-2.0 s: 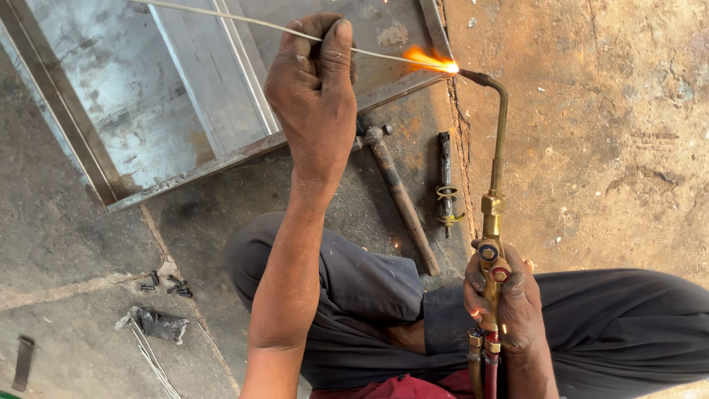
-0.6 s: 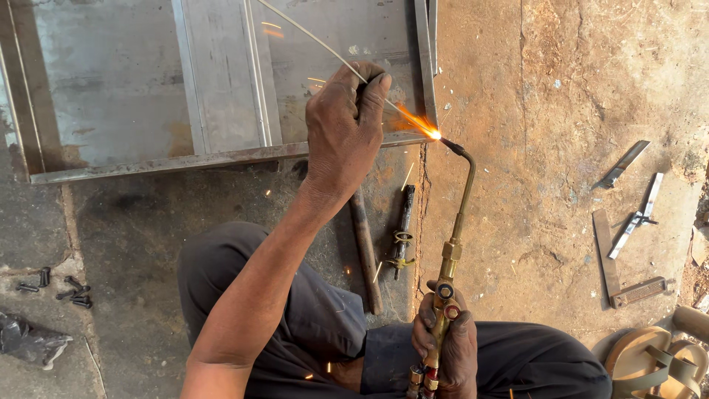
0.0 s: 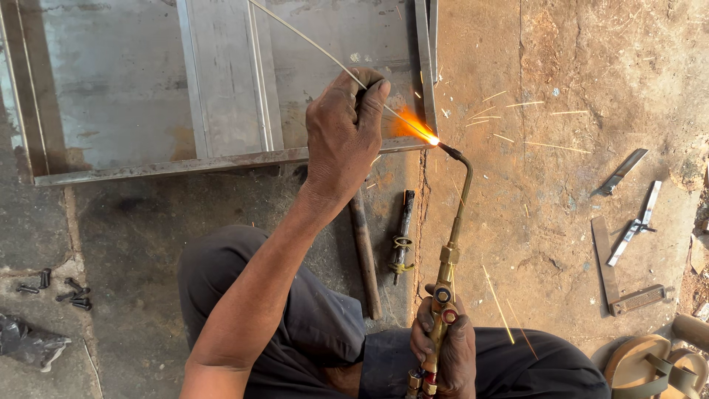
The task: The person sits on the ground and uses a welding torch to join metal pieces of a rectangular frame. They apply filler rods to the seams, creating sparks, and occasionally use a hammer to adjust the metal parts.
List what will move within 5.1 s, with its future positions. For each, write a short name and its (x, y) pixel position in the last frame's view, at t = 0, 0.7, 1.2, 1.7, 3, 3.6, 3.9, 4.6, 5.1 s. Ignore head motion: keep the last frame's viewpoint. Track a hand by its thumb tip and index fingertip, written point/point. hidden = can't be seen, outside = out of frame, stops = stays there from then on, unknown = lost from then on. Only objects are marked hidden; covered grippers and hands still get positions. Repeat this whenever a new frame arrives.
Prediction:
brass gas welding torch: (449, 258) (449, 258) (449, 259) (449, 258) (448, 255) (446, 256) (445, 256) (445, 255) (535, 242)
thin metal filler rod: (336, 60) (337, 61) (338, 62) (337, 60) (333, 59) (334, 60) (333, 61) (332, 61) (313, 123)
left hand: (384, 85)/(383, 89) (384, 84)/(384, 89) (385, 85)/(384, 89) (387, 85)/(385, 90) (385, 85)/(385, 91) (386, 84)/(386, 88) (386, 86)/(384, 91) (381, 84)/(381, 86) (470, 217)/(488, 189)
right hand: (468, 311)/(429, 287) (467, 311)/(429, 286) (469, 312)/(430, 286) (467, 311)/(428, 286) (467, 306)/(428, 283) (467, 307)/(427, 283) (467, 307)/(425, 284) (465, 307)/(426, 285) (562, 367)/(479, 282)

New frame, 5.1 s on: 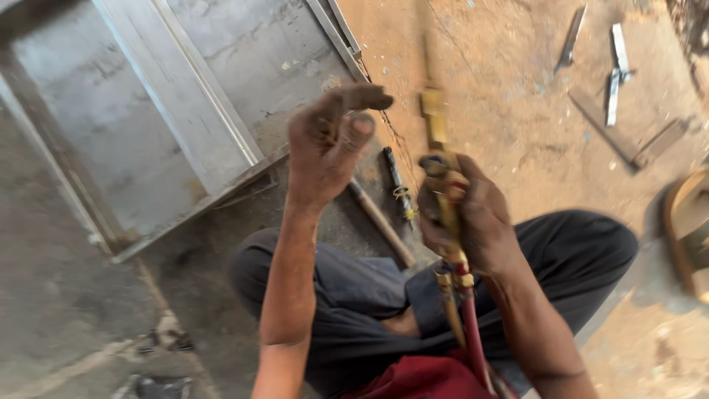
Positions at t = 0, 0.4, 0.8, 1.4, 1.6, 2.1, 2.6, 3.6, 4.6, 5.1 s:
brass gas welding torch: (434, 116) (232, 189) (123, 210) (210, 133) (207, 120) (152, 131) (201, 135) (470, 183) (467, 212) (443, 189)
thin metal filler rod: (255, 120) (255, 166) (254, 218) (203, 124) (274, 175) (247, 175) (275, 185) (579, 275) (369, 260) (275, 254)
ball-peen hammer with wooden handle: (374, 215) (357, 196) (353, 202) (433, 152) (438, 165) (412, 183) (407, 188) (418, 187) stops
left hand: (361, 118)/(374, 95) (199, 219)/(242, 177) (98, 239)/(151, 198) (177, 139)/(220, 119) (176, 138)/(220, 118) (113, 156)/(178, 135) (181, 166)/(216, 136) (481, 237)/(494, 210) (468, 216)/(482, 193) (285, 236)/(283, 214)
right hand: (482, 191)/(427, 173) (345, 235)/(352, 209) (375, 225)/(382, 215) (431, 154)/(433, 138) (439, 161)/(438, 151) (415, 178)/(417, 162) (428, 195)/(424, 180) (505, 221)/(474, 239) (503, 219)/(466, 234) (490, 212)/(482, 235)

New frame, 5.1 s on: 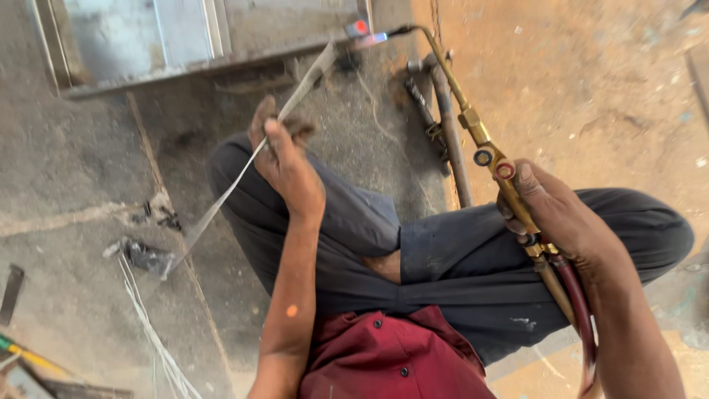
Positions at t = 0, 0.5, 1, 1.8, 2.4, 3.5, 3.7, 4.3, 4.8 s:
thin metal filler rod: (260, 147) (269, 183) (266, 180) (267, 176) (264, 175) (268, 173) (269, 173) (268, 174) (301, 185)
left hand: (275, 130)/(280, 106) (312, 131)/(304, 121) (311, 127)/(304, 118) (310, 127)/(302, 118) (311, 125)/(303, 116) (313, 127)/(303, 118) (313, 126)/(304, 118) (313, 127)/(306, 117) (335, 127)/(330, 123)
right hand: (520, 165)/(501, 194) (507, 160)/(497, 193) stops

